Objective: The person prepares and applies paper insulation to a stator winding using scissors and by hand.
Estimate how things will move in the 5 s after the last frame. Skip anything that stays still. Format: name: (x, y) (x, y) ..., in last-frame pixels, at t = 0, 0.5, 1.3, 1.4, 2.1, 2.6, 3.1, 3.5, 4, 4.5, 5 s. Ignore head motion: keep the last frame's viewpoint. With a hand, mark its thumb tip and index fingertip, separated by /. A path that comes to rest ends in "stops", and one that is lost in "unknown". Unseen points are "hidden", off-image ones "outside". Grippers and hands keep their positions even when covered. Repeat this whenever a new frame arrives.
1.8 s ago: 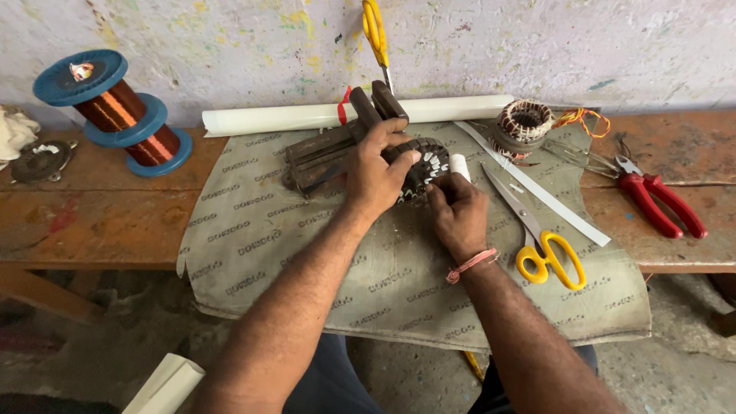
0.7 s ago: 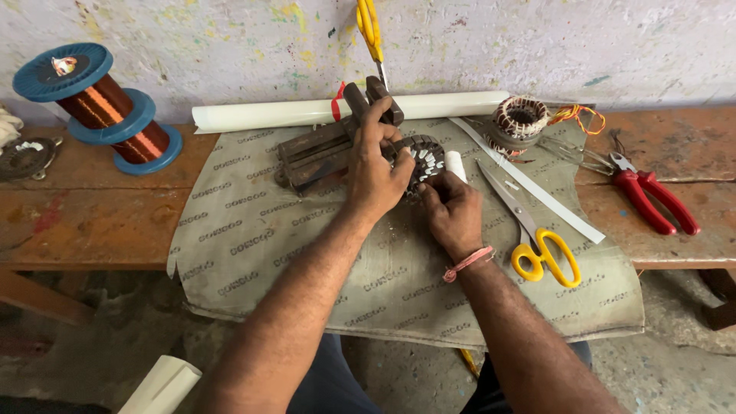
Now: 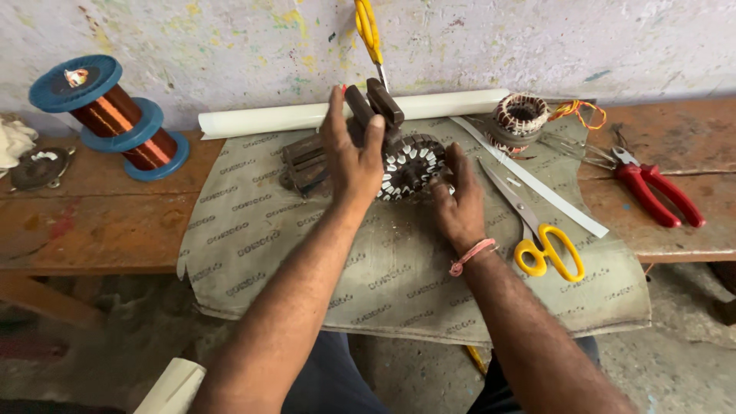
yellow-handled scissors: (371, 44) (371, 44) (371, 44) (371, 44) (371, 44) (371, 44) (373, 48) (385, 55) (417, 89) (415, 94) (433, 101)
left hand: (379, 120)/(335, 90) (408, 127)/(365, 102) (419, 130)/(374, 96) (417, 132)/(377, 98) (414, 126)/(385, 105) (418, 133)/(378, 100) (412, 130)/(376, 100) (412, 130)/(374, 101) (416, 132)/(378, 99) (409, 132)/(381, 105) (411, 134)/(382, 106)
right hand: (438, 179)/(456, 143) (436, 198)/(447, 144) (458, 103)/(422, 116) (451, 109)/(412, 122) (424, 120)/(403, 120) (419, 111)/(394, 112) (353, 10)/outside (384, 7)/outside (429, 95)/(408, 92) (410, 113)/(394, 103) (427, 87)/(437, 59)

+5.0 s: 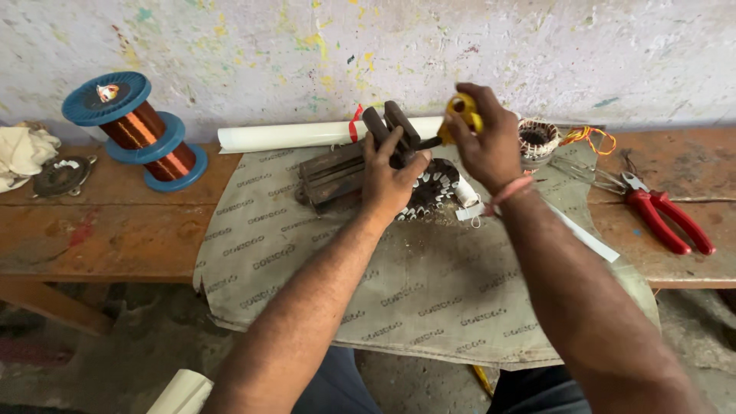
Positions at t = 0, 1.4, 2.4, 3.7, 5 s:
yellow-handled scissors: (451, 127) (463, 152) (463, 152) (463, 145) (533, 200)
left hand: (428, 157)/(400, 129) (437, 163)/(434, 145) (441, 158)/(442, 154) (435, 159)/(435, 151) (413, 149)/(381, 108)
right hand: (446, 114)/(457, 87) (451, 216)/(458, 167) (446, 217)/(453, 171) (471, 144)/(469, 140) (556, 241)/(553, 205)

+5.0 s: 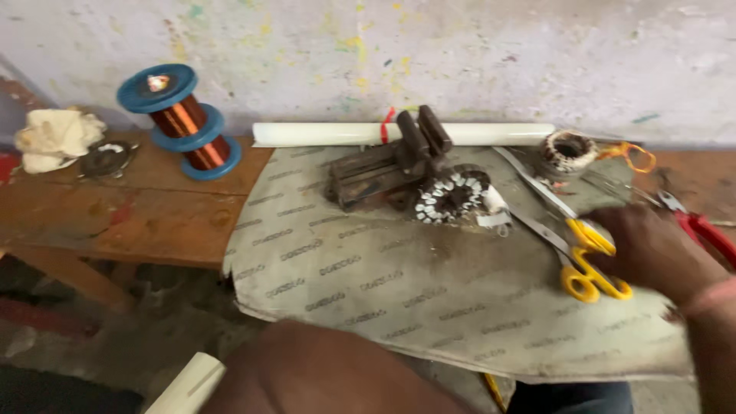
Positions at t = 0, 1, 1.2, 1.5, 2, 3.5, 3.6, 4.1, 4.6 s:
yellow-handled scissors: (566, 214) (582, 205) (585, 203) (593, 198) stops
left hand: (448, 154)/(419, 113) (431, 149)/(411, 122) (430, 150)/(411, 124) (439, 152)/(415, 126) (455, 162)/(432, 133) (433, 169)/(431, 141) (434, 172)/(429, 143) (435, 173)/(427, 139) (436, 168)/(427, 135)
right hand: (585, 258)/(584, 221) (444, 157)/(444, 150) (439, 157)/(436, 143) (478, 127)/(467, 138) (509, 150)/(463, 160) (495, 119)/(484, 124) (457, 129)/(454, 131) (445, 161)/(445, 158) (443, 152)/(439, 147)

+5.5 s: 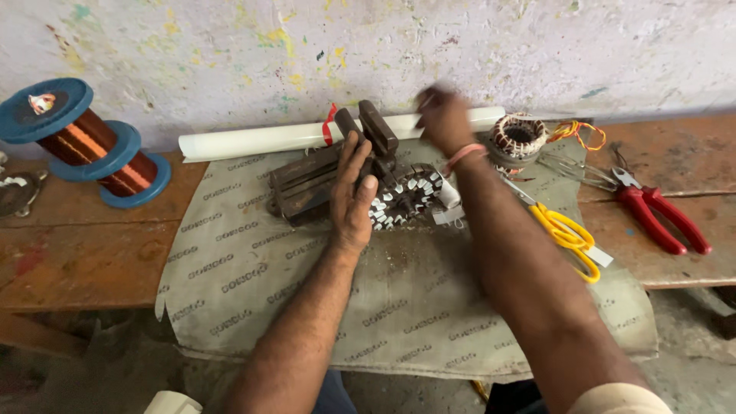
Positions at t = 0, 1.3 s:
yellow-handled scissors: (543, 213) (466, 180)
right hand: (421, 98)/(415, 98) (484, 194)/(484, 192)

